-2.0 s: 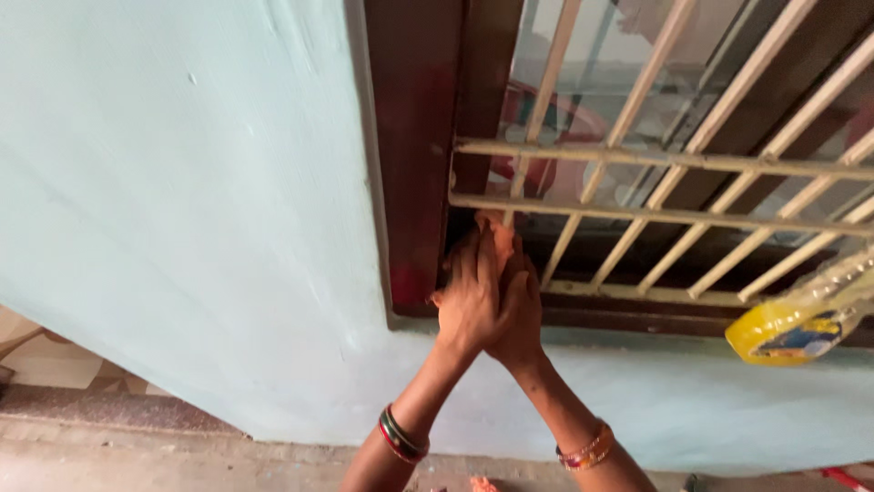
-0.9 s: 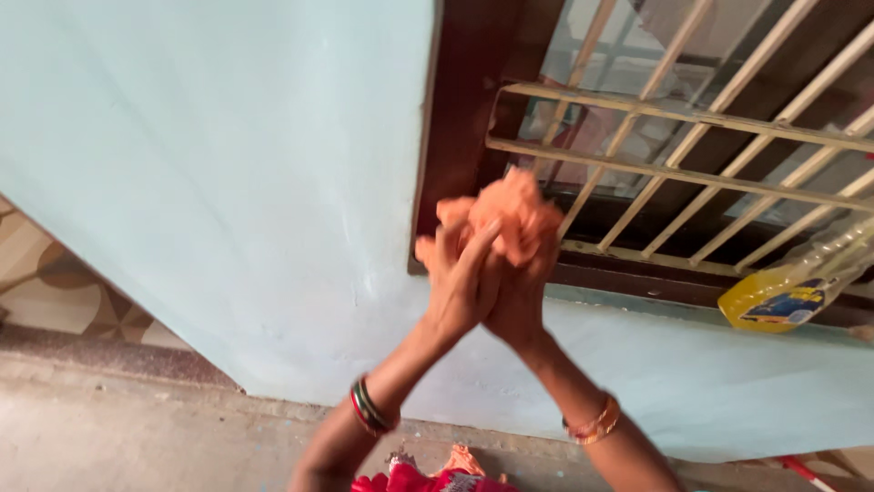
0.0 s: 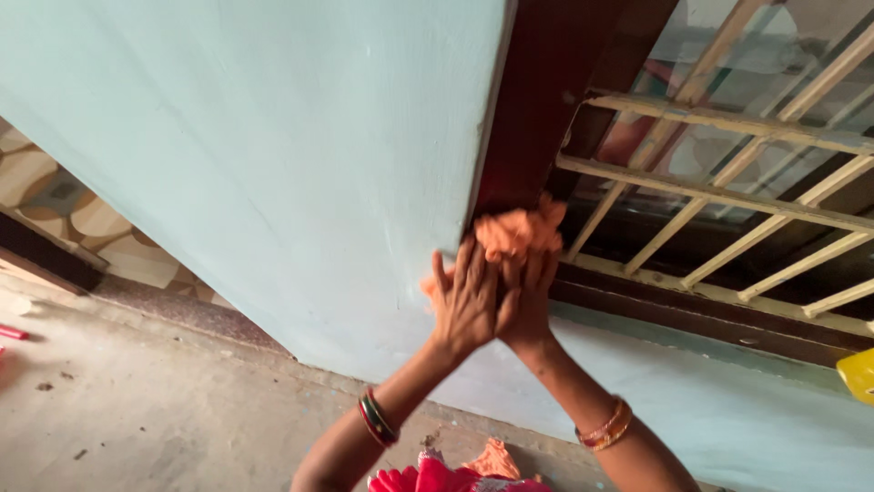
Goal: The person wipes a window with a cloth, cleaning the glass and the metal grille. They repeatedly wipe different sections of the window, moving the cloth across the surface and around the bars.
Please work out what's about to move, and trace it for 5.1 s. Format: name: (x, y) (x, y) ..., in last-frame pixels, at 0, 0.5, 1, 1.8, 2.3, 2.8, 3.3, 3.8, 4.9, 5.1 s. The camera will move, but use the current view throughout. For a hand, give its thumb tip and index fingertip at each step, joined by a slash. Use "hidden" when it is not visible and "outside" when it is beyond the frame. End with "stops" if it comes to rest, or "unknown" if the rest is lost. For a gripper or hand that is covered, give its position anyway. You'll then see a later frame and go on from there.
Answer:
orange cloth: (513, 235) (528, 288) (685, 358) (613, 98) (632, 117) (594, 178) (717, 225) (772, 243) (665, 306) (751, 321)
left hand: (517, 292)/(494, 247) (540, 346)/(506, 298) (602, 318)/(591, 267) (596, 274)/(576, 222) (595, 271)/(567, 222) (591, 278)/(573, 231) (595, 275)/(579, 226) (598, 274)/(582, 227) (578, 263)/(563, 228) (577, 264)/(564, 228)
right hand: (474, 283)/(491, 247) (493, 337)/(503, 307) (665, 366)/(677, 359) (611, 45)/(642, 36) (596, 144)/(605, 126) (577, 186)/(573, 161) (710, 226)/(719, 221) (800, 247)/(846, 222) (677, 322)/(690, 322) (761, 333)/(767, 340)

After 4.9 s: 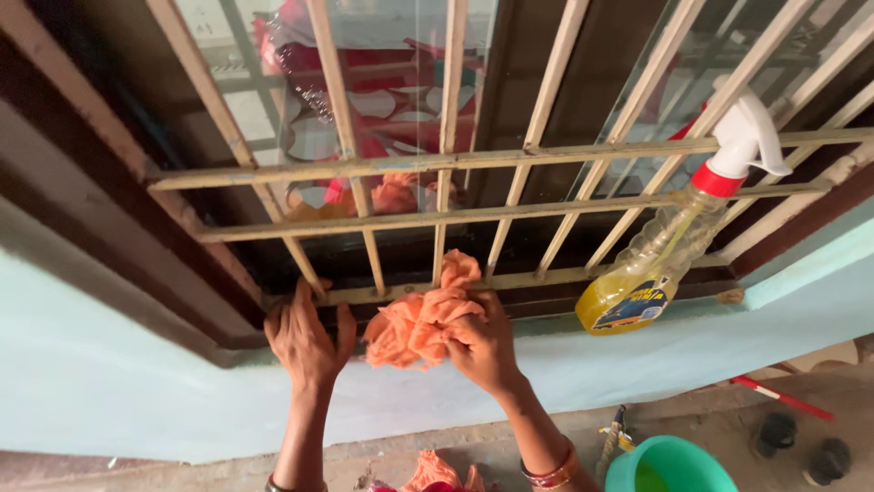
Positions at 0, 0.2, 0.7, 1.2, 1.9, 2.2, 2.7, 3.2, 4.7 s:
orange cloth: (426, 317) (482, 315) (525, 241) (510, 247) (496, 319) (556, 216) (351, 248) (346, 301) (384, 294)
left hand: (340, 301)/(306, 275) (338, 302)/(306, 275) (341, 307)/(306, 280) (333, 311)/(291, 281) (342, 315)/(293, 286) (345, 315)/(295, 285) (352, 311)/(301, 286) (365, 328)/(329, 292) (359, 342)/(297, 298)
right hand: (444, 327)/(448, 327) (493, 322)/(497, 329) (498, 241)/(551, 209) (496, 258)/(516, 238) (497, 318)/(499, 300) (511, 233)/(574, 194) (315, 282)/(310, 251) (356, 332)/(336, 319) (375, 300)/(382, 275)

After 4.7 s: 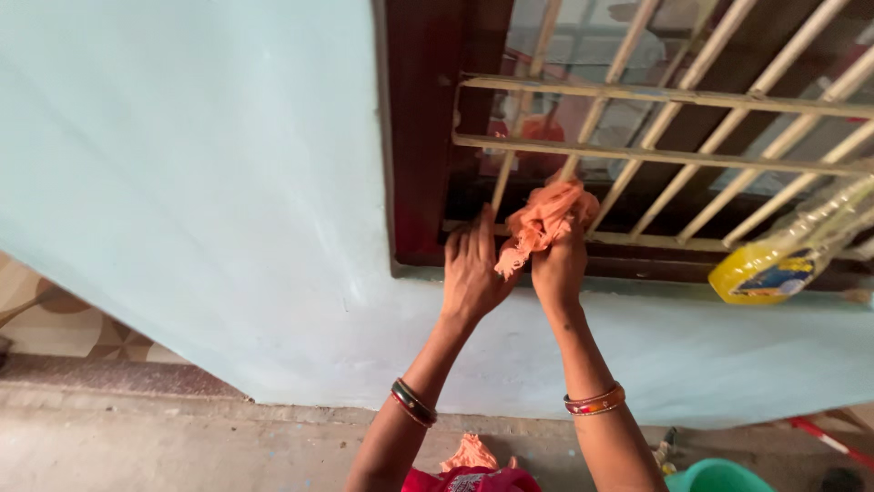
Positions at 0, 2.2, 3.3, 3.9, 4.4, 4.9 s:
orange cloth: (546, 221) hidden (505, 367) (474, 402) (464, 290) (495, 138)
left hand: (521, 259)/(484, 209) (517, 260)/(481, 208) (523, 392)/(510, 328) (456, 414)/(465, 377) (445, 304)/(445, 271) (469, 154)/(479, 118)

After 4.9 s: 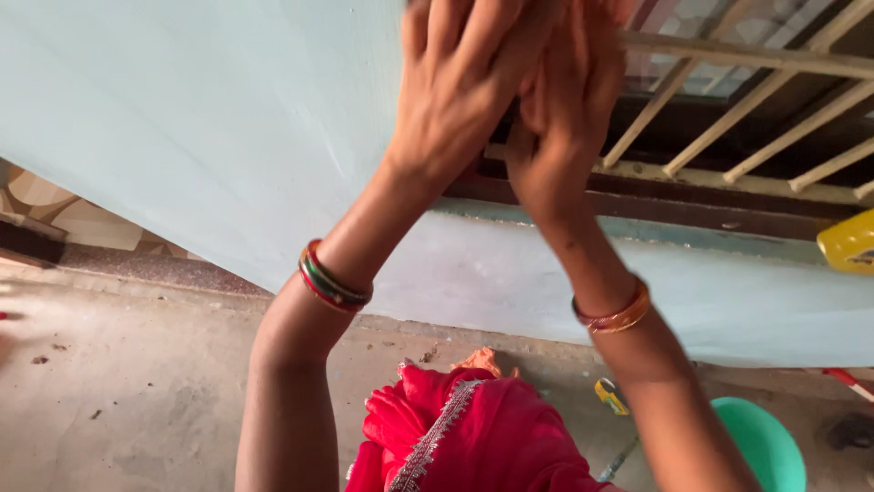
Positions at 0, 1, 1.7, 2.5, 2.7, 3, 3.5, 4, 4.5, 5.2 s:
orange cloth: (560, 41) (511, 227) (571, 127) (573, 217) (599, 171) (650, 102) (615, 131) (672, 168) (690, 144) (813, 190)
left hand: (520, 65)/(541, 7) (497, 253)/(500, 213) (561, 143)/(575, 98) (555, 245)/(557, 221) (588, 204)/(586, 171) (634, 127)/(609, 64) (599, 168)/(585, 134) (666, 186)/(660, 148) (668, 162)/(652, 112) (763, 245)/(769, 196)
right hand: (537, 84)/(549, 22) (533, 258)/(516, 229) (639, 209)/(655, 180) (628, 205)/(636, 181) (629, 207)/(640, 183) (630, 212)/(639, 184) (645, 215)/(650, 187) (651, 237)/(650, 248) (647, 250)/(647, 254) (760, 240)/(771, 215)

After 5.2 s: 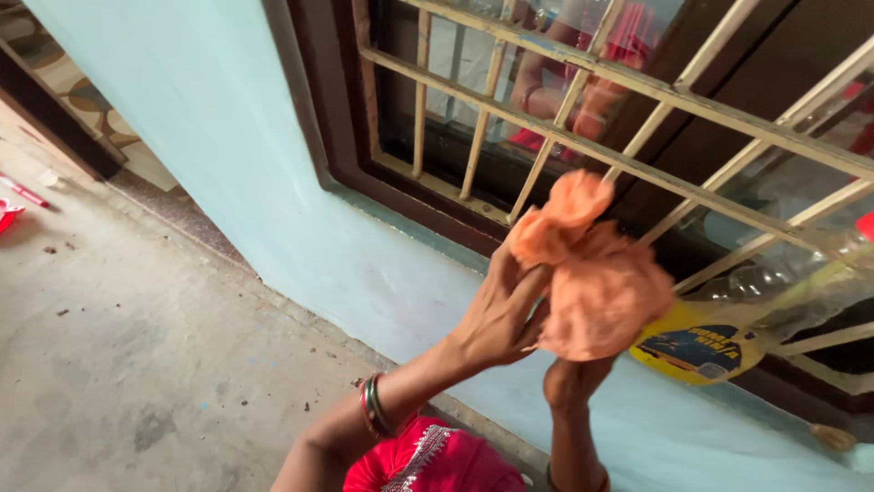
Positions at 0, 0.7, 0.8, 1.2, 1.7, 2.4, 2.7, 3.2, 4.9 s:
orange cloth: (594, 271) (598, 232) (583, 236) (535, 224) (578, 299) (595, 234) (625, 254) (742, 411) outside
left hand: (551, 310)/(553, 260) (559, 243)/(560, 226) (552, 249)/(555, 223) (529, 258)/(534, 239) (546, 345)/(554, 309) (573, 270)/(582, 235) (629, 263)/(626, 204) (638, 276)/(638, 246) (634, 287)/(634, 227)
right hand: (577, 319)/(595, 301) (552, 222)/(589, 192) (543, 228)/(580, 197) (535, 268)/(568, 239) (569, 323)/(592, 313) (593, 238)/(620, 223) (582, 270)/(607, 251) (724, 424)/(780, 436) outside

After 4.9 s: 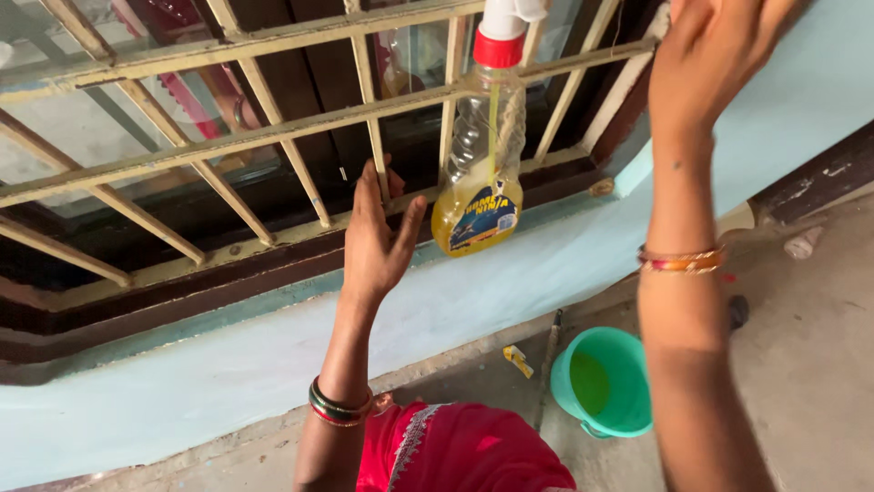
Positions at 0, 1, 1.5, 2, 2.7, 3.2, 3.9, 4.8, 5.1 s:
orange cloth: (696, 11) (610, 161) (559, 198) (674, 13) (588, 124) (470, 217) outside (317, 282) (310, 281)
left hand: (423, 199)/(380, 152) (424, 194)/(382, 150) (424, 200)/(382, 153) (425, 202)/(382, 160) (434, 233)/(402, 182) (387, 300)/(387, 273) (99, 375)/(36, 354) (50, 318)/outside (145, 307)/(127, 249)
right hand: (708, 20)/outside (612, 185)/(613, 160) (557, 219)/(556, 188) (687, 32)/(684, 3) (592, 132)/(592, 122) (460, 227)/(454, 206) outside (308, 303)/(299, 295) (304, 306)/(293, 283)

